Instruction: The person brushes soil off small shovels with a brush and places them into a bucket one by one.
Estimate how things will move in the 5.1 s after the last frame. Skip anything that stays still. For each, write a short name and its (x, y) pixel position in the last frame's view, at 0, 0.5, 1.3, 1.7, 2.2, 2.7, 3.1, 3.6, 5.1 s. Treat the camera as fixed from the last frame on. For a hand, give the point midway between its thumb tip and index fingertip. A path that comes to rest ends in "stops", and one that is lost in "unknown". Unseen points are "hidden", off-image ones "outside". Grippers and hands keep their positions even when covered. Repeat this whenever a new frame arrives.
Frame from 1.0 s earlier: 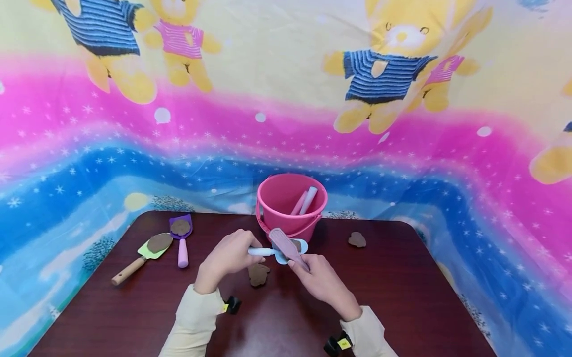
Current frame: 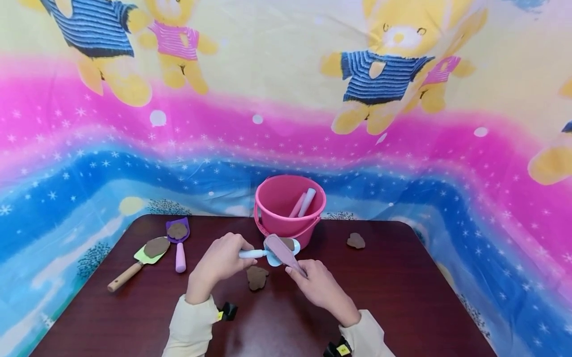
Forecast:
light blue shovel: (270, 253) (264, 252) (257, 251) (264, 255) (270, 258) (264, 258) (264, 256) (261, 256) (255, 254)
pink brush: (284, 255) (289, 253) (300, 248) (287, 251) (278, 262) (286, 260) (288, 258) (288, 256) (296, 251)
brown soil clump: (286, 244) (285, 243) (275, 246) (277, 251) (287, 255) (287, 250) (289, 248) (288, 246) (277, 276)
left hand: (257, 263) (254, 262) (247, 261) (254, 264) (257, 267) (253, 265) (253, 266) (250, 266) (242, 263)
right hand: (294, 279) (298, 276) (307, 270) (295, 275) (288, 285) (293, 282) (296, 280) (297, 279) (302, 273)

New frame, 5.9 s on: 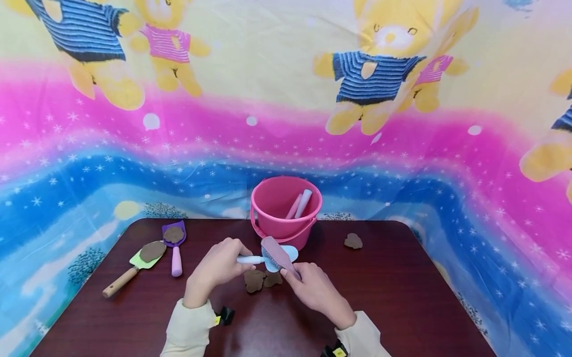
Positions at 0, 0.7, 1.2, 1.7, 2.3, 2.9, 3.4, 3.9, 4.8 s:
light blue shovel: (269, 260) (269, 259) (264, 258) (259, 254) (257, 253) (260, 254) (267, 258) (269, 259) (261, 255)
pink brush: (281, 257) (280, 258) (287, 255) (293, 251) (296, 249) (291, 248) (281, 255) (277, 260) (288, 253)
left hand: (257, 268) (256, 267) (253, 266) (248, 264) (246, 262) (250, 264) (256, 267) (256, 266) (250, 263)
right hand: (288, 281) (287, 282) (295, 278) (300, 274) (303, 272) (297, 272) (289, 279) (286, 284) (296, 276)

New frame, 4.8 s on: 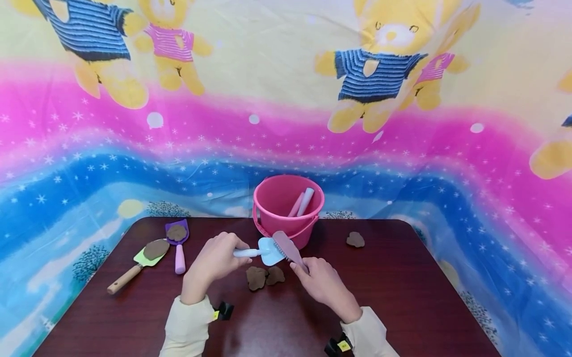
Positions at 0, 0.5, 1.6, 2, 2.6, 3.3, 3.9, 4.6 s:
light blue shovel: (264, 252) (259, 249) (253, 243) (254, 242) (258, 241) (267, 245) (270, 244) (275, 247)
pink brush: (290, 251) (294, 248) (301, 244) (301, 243) (300, 242) (294, 242) (289, 246) (288, 246)
left hand: (253, 260) (249, 258) (240, 252) (245, 253) (250, 256) (256, 259) (262, 262) (267, 261)
right hand: (298, 274) (301, 272) (307, 266) (307, 265) (305, 264) (300, 267) (295, 270) (294, 271)

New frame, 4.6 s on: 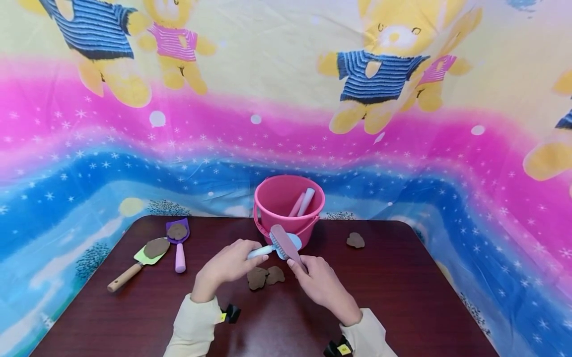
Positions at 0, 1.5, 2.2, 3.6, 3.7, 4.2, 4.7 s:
light blue shovel: (275, 247) (264, 238) (258, 238) (276, 250) (277, 250) (276, 251) (272, 248)
pink brush: (289, 246) (298, 241) (300, 242) (285, 248) (283, 252) (285, 249) (291, 246)
left hand: (267, 261) (253, 257) (246, 256) (267, 265) (268, 265) (266, 265) (262, 264)
right hand: (294, 271) (304, 268) (306, 267) (293, 275) (291, 277) (293, 274) (298, 271)

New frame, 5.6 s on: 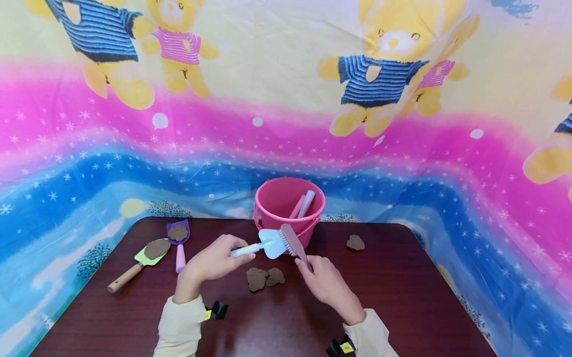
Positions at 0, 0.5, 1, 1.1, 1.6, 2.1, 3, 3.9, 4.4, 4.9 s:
light blue shovel: (264, 245) (262, 245) (261, 244) (261, 244) (269, 250) (276, 254) (270, 252) (262, 249) (259, 247) (256, 239)
pink brush: (296, 245) (297, 245) (298, 245) (299, 245) (295, 246) (285, 254) (293, 248) (297, 247) (300, 246) (298, 252)
left hand: (253, 262) (252, 262) (250, 262) (250, 262) (259, 266) (266, 269) (261, 267) (252, 264) (247, 264) (246, 256)

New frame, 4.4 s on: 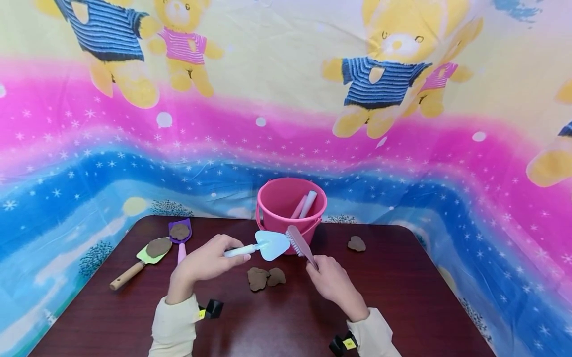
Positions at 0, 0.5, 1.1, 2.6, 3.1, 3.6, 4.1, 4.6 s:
light blue shovel: (261, 246) (259, 238) (260, 215) (269, 203) stops
pink brush: (302, 246) (299, 252) (296, 260) stops
left hand: (249, 263) (248, 255) (253, 230) (269, 206) (274, 202) (276, 202) (280, 202) (268, 200)
right hand: (314, 272) (310, 276) (311, 282) (312, 284) stops

